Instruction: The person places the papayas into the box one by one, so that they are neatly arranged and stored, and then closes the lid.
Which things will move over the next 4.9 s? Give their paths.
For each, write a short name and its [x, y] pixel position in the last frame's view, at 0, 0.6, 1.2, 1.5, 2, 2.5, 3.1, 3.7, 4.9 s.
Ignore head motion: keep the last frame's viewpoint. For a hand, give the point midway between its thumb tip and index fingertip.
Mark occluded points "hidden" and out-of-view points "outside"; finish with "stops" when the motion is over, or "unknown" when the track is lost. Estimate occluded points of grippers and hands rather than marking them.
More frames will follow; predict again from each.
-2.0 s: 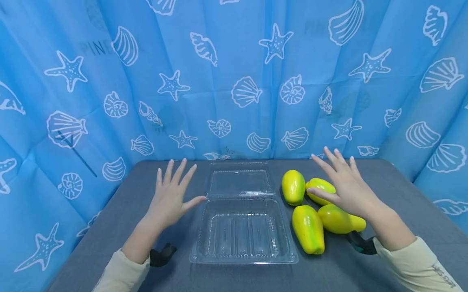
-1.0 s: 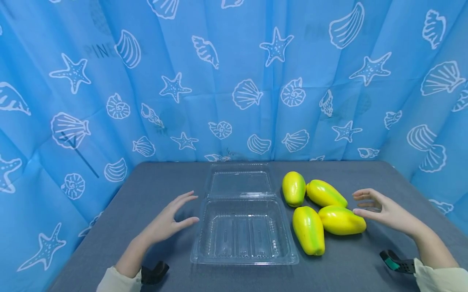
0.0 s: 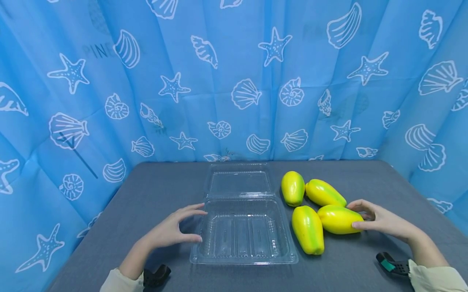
yellow-green papaya: [340, 220] [341, 220] [341, 220] [343, 218] [347, 213] [342, 203] [326, 197] [306, 196] [279, 199]
right hand: [353, 215] [352, 216] [353, 216] [354, 213] [358, 207] [352, 197] [334, 191] [316, 190] [285, 193]

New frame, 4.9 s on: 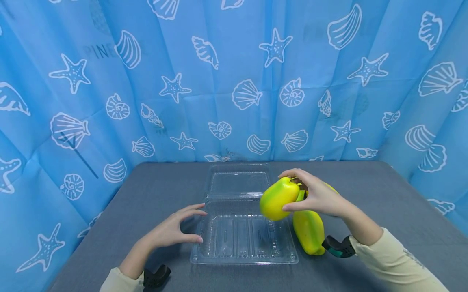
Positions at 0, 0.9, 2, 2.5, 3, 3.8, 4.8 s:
yellow-green papaya: [279, 199] [265, 201] [249, 204] [241, 208] [236, 210] [228, 212] [221, 214]
right hand: [286, 193] [269, 193] [253, 198] [244, 203] [237, 205] [225, 208] [217, 210]

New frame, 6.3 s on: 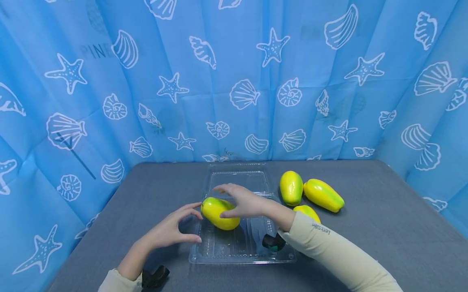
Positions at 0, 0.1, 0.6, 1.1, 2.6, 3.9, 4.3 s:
right hand: [222, 203] [225, 200] [255, 196] [284, 203] [310, 224] [309, 214] [307, 208]

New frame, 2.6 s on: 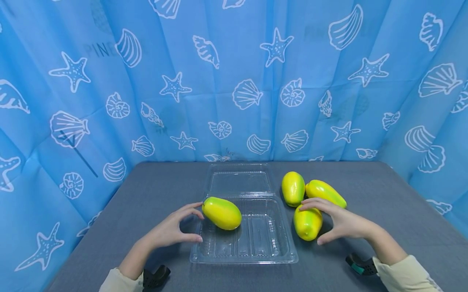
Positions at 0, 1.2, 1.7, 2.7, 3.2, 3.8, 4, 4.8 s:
yellow-green papaya: [308, 222] [310, 214] [309, 210] [292, 205] [283, 206] [271, 208] [266, 210] [249, 217]
right hand: [313, 225] [312, 215] [310, 209] [295, 204] [286, 204] [274, 205] [269, 207] [250, 213]

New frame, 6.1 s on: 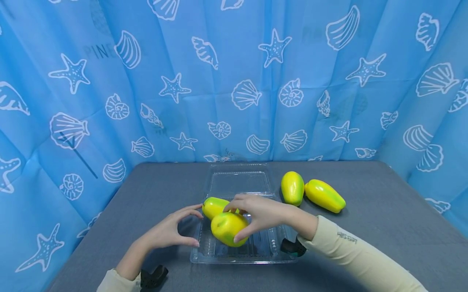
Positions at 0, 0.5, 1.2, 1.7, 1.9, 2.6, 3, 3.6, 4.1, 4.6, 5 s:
yellow-green papaya: [230, 230] [225, 235] [223, 239] [222, 241] stops
right hand: [234, 226] [229, 231] [225, 234] [222, 236] [221, 236] [220, 237] [221, 237] [232, 223] [252, 208] [285, 191] [314, 179]

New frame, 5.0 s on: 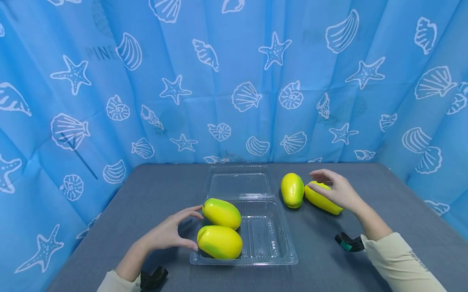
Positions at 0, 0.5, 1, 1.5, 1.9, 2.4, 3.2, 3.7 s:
yellow-green papaya: [322, 198] [322, 198] [322, 198] [324, 198] [324, 197] [324, 197] [326, 189] [321, 186]
right hand: [314, 180] [329, 184] [331, 192] [332, 196] [332, 196] [332, 195] [334, 188] [329, 184]

